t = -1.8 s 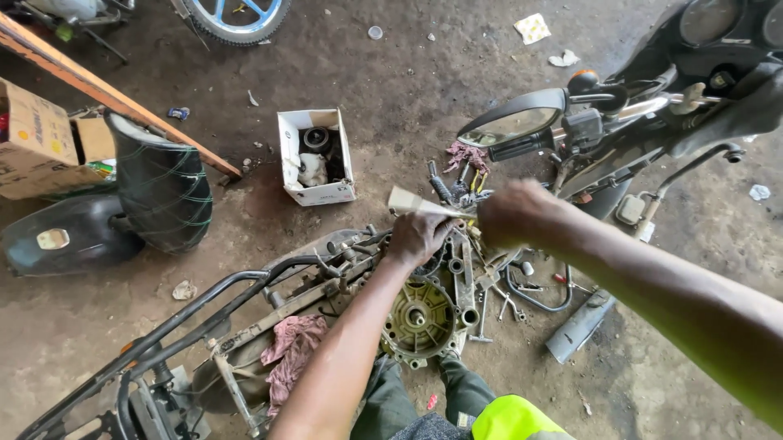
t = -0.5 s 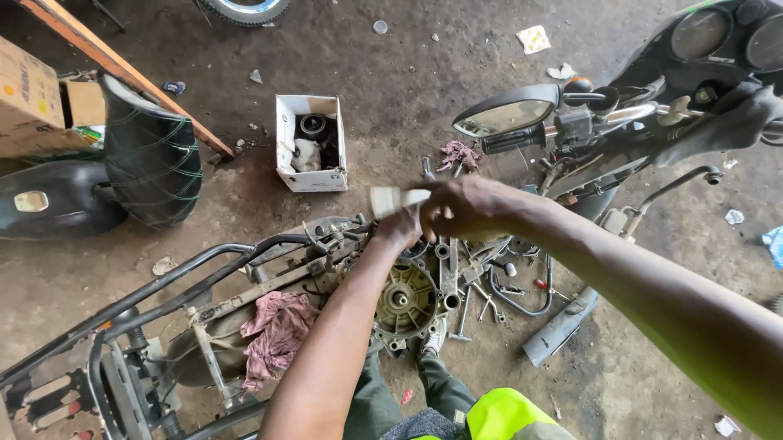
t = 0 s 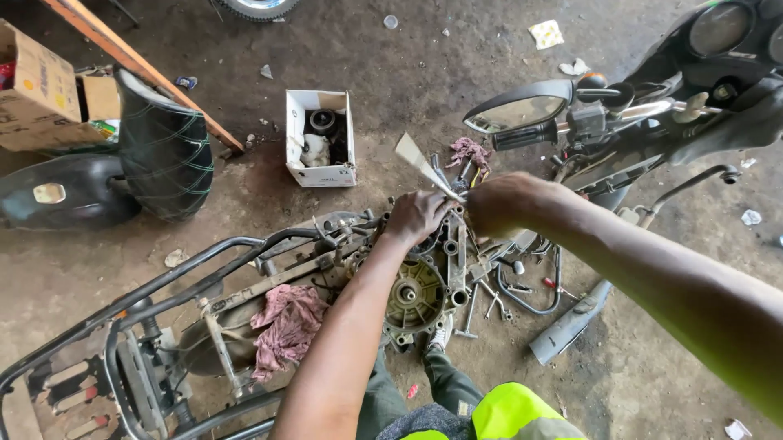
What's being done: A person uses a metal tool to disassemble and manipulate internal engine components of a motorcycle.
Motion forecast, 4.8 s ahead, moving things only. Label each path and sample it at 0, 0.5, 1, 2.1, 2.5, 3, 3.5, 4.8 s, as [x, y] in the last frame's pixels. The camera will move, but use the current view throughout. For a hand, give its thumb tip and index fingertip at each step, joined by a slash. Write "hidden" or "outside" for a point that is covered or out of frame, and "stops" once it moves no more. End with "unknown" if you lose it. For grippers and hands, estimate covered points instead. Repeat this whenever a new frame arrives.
three-way metal socket wrench: [462, 200] [462, 198] [436, 189] [454, 197] [437, 199] [429, 194] [431, 177] [437, 207]
right hand: [469, 215]/[470, 215] [477, 214]/[485, 212] [443, 202]/[437, 210] [441, 179]/[422, 161] [419, 191]/[408, 187] [414, 210]/[412, 214] [427, 188]/[421, 179] [456, 207]/[443, 205]

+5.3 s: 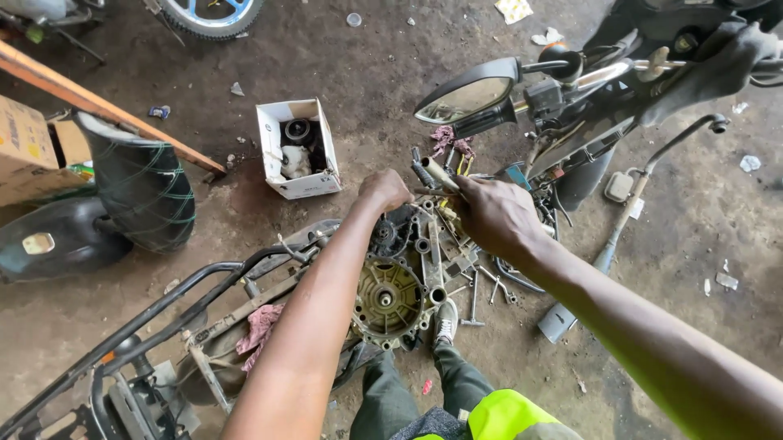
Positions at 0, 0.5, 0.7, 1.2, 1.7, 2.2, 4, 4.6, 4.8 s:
three-way metal socket wrench: [450, 187] [467, 205] [464, 206] [450, 217] [458, 208] [441, 219] [442, 243] [448, 207] [464, 213]
left hand: [413, 201]/[403, 205] [414, 174]/[413, 184] [403, 164]/[411, 185] [450, 235]/[447, 233] [456, 234]/[453, 229] [453, 234]/[450, 229] [460, 231]/[451, 235] [440, 229]/[441, 227] [451, 231]/[452, 229]
right hand: [456, 207]/[454, 192] [469, 230]/[474, 229] [466, 229]/[474, 228] [455, 233]/[457, 229] [485, 217]/[493, 221] [451, 239]/[437, 236] [457, 244]/[448, 231] [471, 225]/[472, 228] [459, 267]/[457, 268]

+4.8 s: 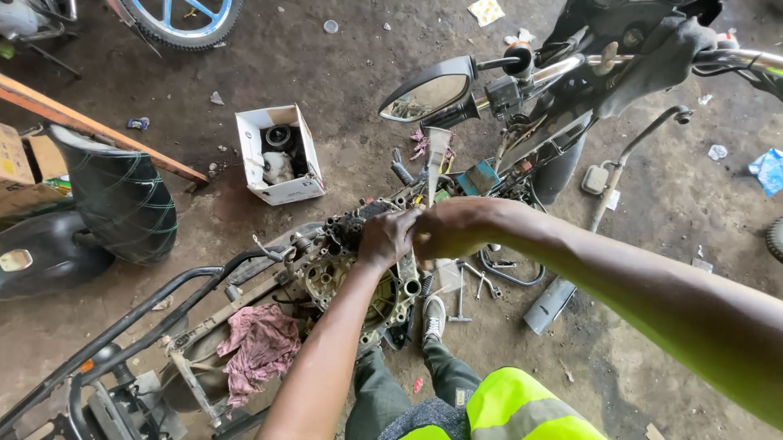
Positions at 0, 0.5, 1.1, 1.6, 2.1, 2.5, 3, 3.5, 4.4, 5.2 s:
three-way metal socket wrench: [431, 205] [430, 204] [411, 214] [409, 207] [431, 195] [409, 200] [431, 233] [420, 235] [409, 255] [431, 246]
long thin engine bolt: hidden hidden hidden hidden hidden [435, 237] [479, 242] hidden hidden hidden
left hand: [421, 224]/[422, 222] [424, 222]/[421, 218] [421, 224]/[412, 217] [416, 215]/[408, 223] [433, 203]/[417, 222] [424, 203]/[434, 218] [447, 243]/[441, 253] [423, 247]/[414, 245] [426, 262]/[413, 269] [430, 259]/[423, 261]
right hand: [423, 255]/[424, 258] [455, 227]/[463, 232] [411, 227]/[405, 235] [450, 235]/[439, 220] [411, 227]/[421, 229] [437, 245]/[440, 239] [488, 245]/[483, 233] [467, 232]/[455, 230] [389, 263]/[380, 240] [467, 253]/[474, 249]

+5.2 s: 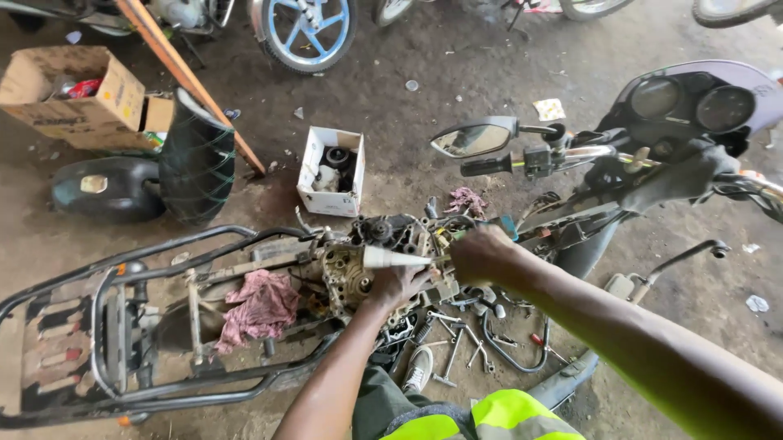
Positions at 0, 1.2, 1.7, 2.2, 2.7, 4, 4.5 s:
right hand: [466, 272]/[474, 272] [447, 299]/[459, 303] [462, 292]/[472, 292] [444, 263]/[451, 257] [412, 266]/[409, 260] [451, 274]/[459, 273] [446, 271]/[438, 262]

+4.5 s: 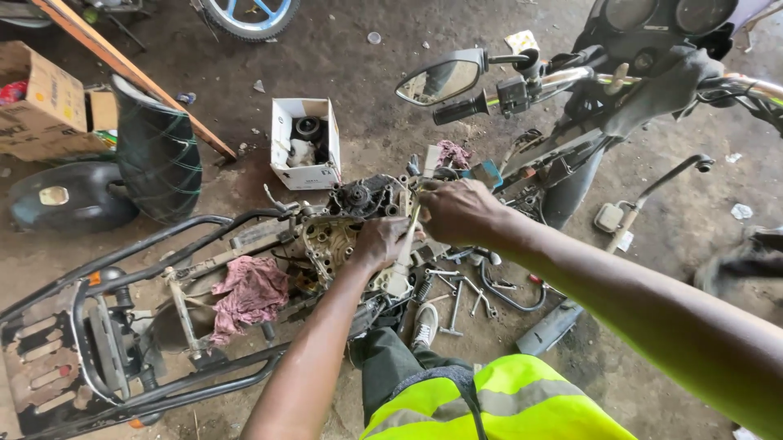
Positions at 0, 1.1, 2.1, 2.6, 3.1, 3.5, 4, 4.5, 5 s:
three-way metal socket wrench: [414, 220] [415, 217] [396, 256] [398, 255] [397, 269] [391, 270] [399, 276] [380, 267] [388, 268]
left hand: [415, 236]/[411, 235] [415, 227]/[412, 232] [401, 261]/[398, 257] [403, 266]/[401, 269] [394, 279]/[401, 270] [389, 279]/[394, 274] [394, 278]/[404, 269] [393, 277]/[396, 273] [384, 276]/[387, 270]
right hand: [431, 220]/[422, 213] [454, 236]/[451, 226] [452, 205]/[440, 204] [406, 224]/[402, 221] [418, 267]/[416, 271] [418, 283]/[427, 291] [412, 260]/[421, 273] [373, 255]/[351, 267] [382, 316]/[395, 331]

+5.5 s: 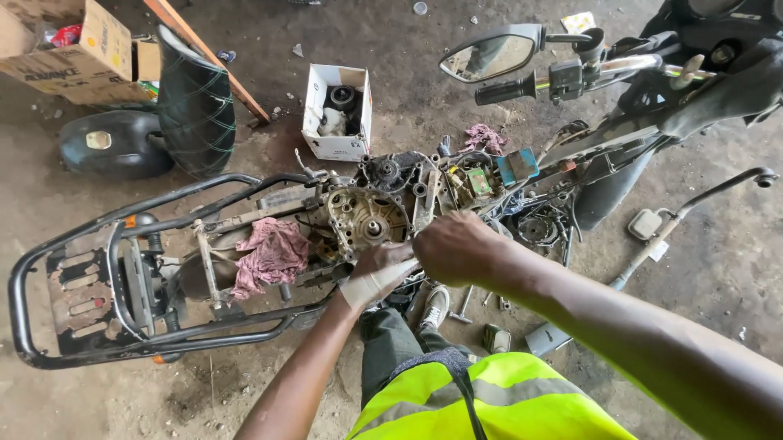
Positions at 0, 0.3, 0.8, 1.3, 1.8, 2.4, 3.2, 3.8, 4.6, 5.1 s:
three-way metal socket wrench: [417, 260] [424, 246] [413, 248] [422, 241] [427, 249] [331, 254] [278, 257] [246, 253] [304, 146] [320, 151]
long thin engine bolt: hidden hidden hidden hidden hidden [415, 251] [407, 250] [413, 250] [446, 233] hidden
left hand: [411, 266]/[415, 260] [411, 252]/[419, 251] [414, 252]/[407, 261] [417, 260]/[416, 263] [426, 258]/[425, 257] [347, 259]/[349, 262] [287, 263]/[292, 266] [258, 258]/[264, 260] [315, 156]/[318, 158] [326, 170]/[319, 174]
right hand: [436, 248]/[445, 269] [400, 292]/[412, 309] [431, 264]/[436, 283] [441, 229]/[441, 245] [512, 211]/[500, 203] [411, 250]/[419, 251] [405, 249]/[415, 251] [411, 254]/[419, 252] [462, 226]/[456, 228] [282, 184]/[315, 194]

